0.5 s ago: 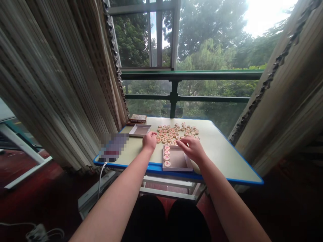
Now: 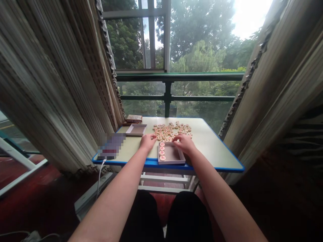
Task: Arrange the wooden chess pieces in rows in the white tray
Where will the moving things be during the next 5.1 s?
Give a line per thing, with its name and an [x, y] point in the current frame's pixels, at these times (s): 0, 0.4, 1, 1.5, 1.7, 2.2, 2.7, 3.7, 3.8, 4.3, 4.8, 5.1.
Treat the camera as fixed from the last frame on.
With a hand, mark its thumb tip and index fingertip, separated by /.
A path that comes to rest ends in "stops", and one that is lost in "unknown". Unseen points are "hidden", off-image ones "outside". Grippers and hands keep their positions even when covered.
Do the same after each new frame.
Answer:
round wooden chess piece with red character: hidden hidden hidden [157, 130] [157, 129] [169, 127] [171, 131] [167, 149] stops
left hand: [156, 138]/[156, 136] [155, 138]/[155, 135] [150, 134]/[155, 125] [156, 130]/[159, 129] [156, 128]/[159, 128] [170, 126]/[170, 125] [171, 131]/[169, 130] [166, 122]/[162, 124] [165, 122]/[162, 124] [166, 122]/[163, 124] [165, 123]/[163, 125] [164, 130]/[164, 131]
right hand: [176, 142]/[173, 143] [179, 138]/[178, 140] [181, 133]/[181, 139] [181, 131]/[182, 129] [181, 129]/[181, 131] [174, 130]/[173, 126] [171, 133]/[171, 131] [169, 149]/[168, 146] [169, 149]/[168, 146] [168, 148]/[168, 147] [168, 145]/[168, 144] [179, 129]/[178, 130]

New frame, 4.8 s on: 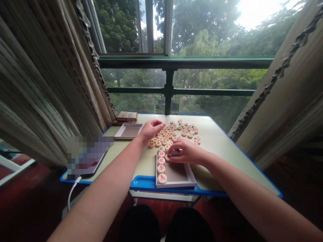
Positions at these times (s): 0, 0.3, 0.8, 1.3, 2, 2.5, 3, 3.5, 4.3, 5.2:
left hand: [166, 124]/[163, 126] [165, 133]/[164, 134] [163, 132]/[164, 129] [168, 133]/[170, 133] [169, 133]/[170, 135] [166, 132]/[167, 134] [166, 133]/[167, 135] [171, 135]/[170, 134] [158, 130]/[160, 130] [166, 134]/[167, 136]
right hand: [170, 157]/[169, 154] [184, 131]/[183, 133] [197, 133]/[194, 133] [184, 133]/[181, 132] [188, 135]/[188, 133] [185, 134]/[187, 136] [184, 139]/[187, 141] [187, 137]/[184, 137] [188, 134]/[185, 133] [190, 134]/[189, 133]

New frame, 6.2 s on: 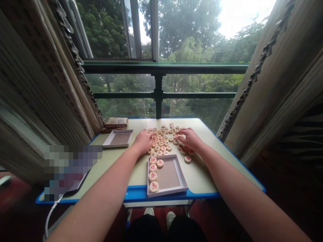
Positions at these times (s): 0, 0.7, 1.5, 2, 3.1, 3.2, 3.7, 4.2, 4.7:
round wooden chess piece with red character: hidden hidden hidden [146, 136] [163, 142] [167, 143] [165, 142] [166, 143] [161, 155]
left hand: [153, 138]/[156, 136] [148, 138]/[153, 128] [156, 139]/[157, 138] [146, 137]/[150, 133] [164, 141]/[163, 141] [166, 142]/[165, 142] [166, 137]/[165, 142] [166, 140]/[165, 144] [158, 132]/[158, 139]
right hand: [180, 136]/[176, 135] [182, 136]/[177, 135] [181, 137]/[177, 138] [189, 138]/[187, 139] [168, 146]/[168, 143] [166, 145]/[167, 142] [165, 145]/[167, 140] [165, 145]/[167, 138] [163, 155]/[165, 150]

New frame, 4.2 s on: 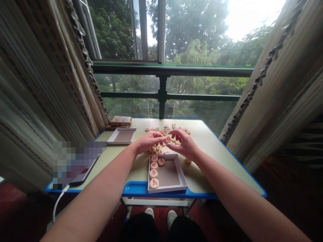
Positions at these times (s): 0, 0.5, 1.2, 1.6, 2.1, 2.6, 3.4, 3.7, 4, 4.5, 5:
white square tray: [167, 173] [167, 173] [167, 173] [167, 173] [167, 173] [167, 172] [167, 166] stops
round wooden chess piece with red character: [168, 140] [165, 149] [161, 160] [161, 159] [162, 152] stops
round wooden chess piece with red character: hidden hidden hidden hidden hidden hidden hidden hidden [157, 134] [163, 131] [168, 136]
left hand: [168, 139]/[166, 143] [160, 131]/[160, 137] [161, 132]/[158, 138] [160, 132]/[158, 138] [158, 139]/[160, 137] [159, 136]/[162, 137] [161, 132]/[162, 133] [160, 135]/[161, 135] [158, 135]/[161, 134] [165, 132]/[166, 130] [168, 139]/[169, 132]
right hand: [167, 143]/[168, 137] [164, 153]/[167, 148] [161, 164]/[164, 157] [161, 164]/[164, 157] [169, 152]/[167, 150] [170, 154]/[170, 154] [171, 149]/[171, 150] [171, 148]/[171, 149] [172, 148]/[171, 149] [171, 142]/[169, 141] [169, 140]/[169, 137]

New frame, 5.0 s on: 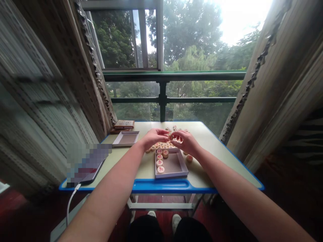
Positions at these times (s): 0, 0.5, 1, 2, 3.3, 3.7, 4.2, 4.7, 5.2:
round wooden chess piece with red character: [170, 138] [169, 158] [165, 160] stops
left hand: [170, 139]/[170, 134] [163, 127]/[163, 127] [165, 128]/[164, 129] [158, 135]/[157, 139] [163, 137]/[166, 139] [161, 135]/[163, 137] [158, 132]/[159, 134] stops
right hand: [171, 141]/[171, 138] [171, 160]/[172, 156] [167, 162]/[169, 159] [168, 161]/[170, 161] [176, 142]/[170, 142] [176, 143]/[172, 143] [175, 142]/[175, 143] [172, 144]/[172, 143] [173, 142]/[174, 140]

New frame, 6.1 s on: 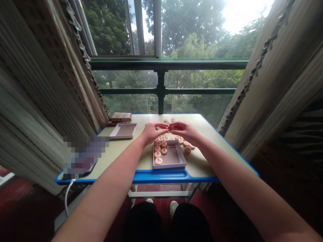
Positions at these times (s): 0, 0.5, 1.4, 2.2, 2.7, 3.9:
round wooden chess piece with red character: [169, 128] [168, 135] [164, 149] stops
round wooden chess piece with red character: hidden hidden hidden hidden [151, 126] [166, 129]
left hand: [170, 131]/[170, 127] [161, 124]/[161, 128] [157, 122]/[156, 130] [154, 122]/[154, 129] [151, 125]/[154, 126] [168, 128]/[167, 130]
right hand: [171, 132]/[168, 126] [169, 138]/[167, 135] [164, 152]/[164, 148] [165, 155]/[162, 146] [165, 153]/[166, 147] [168, 134]/[167, 131]

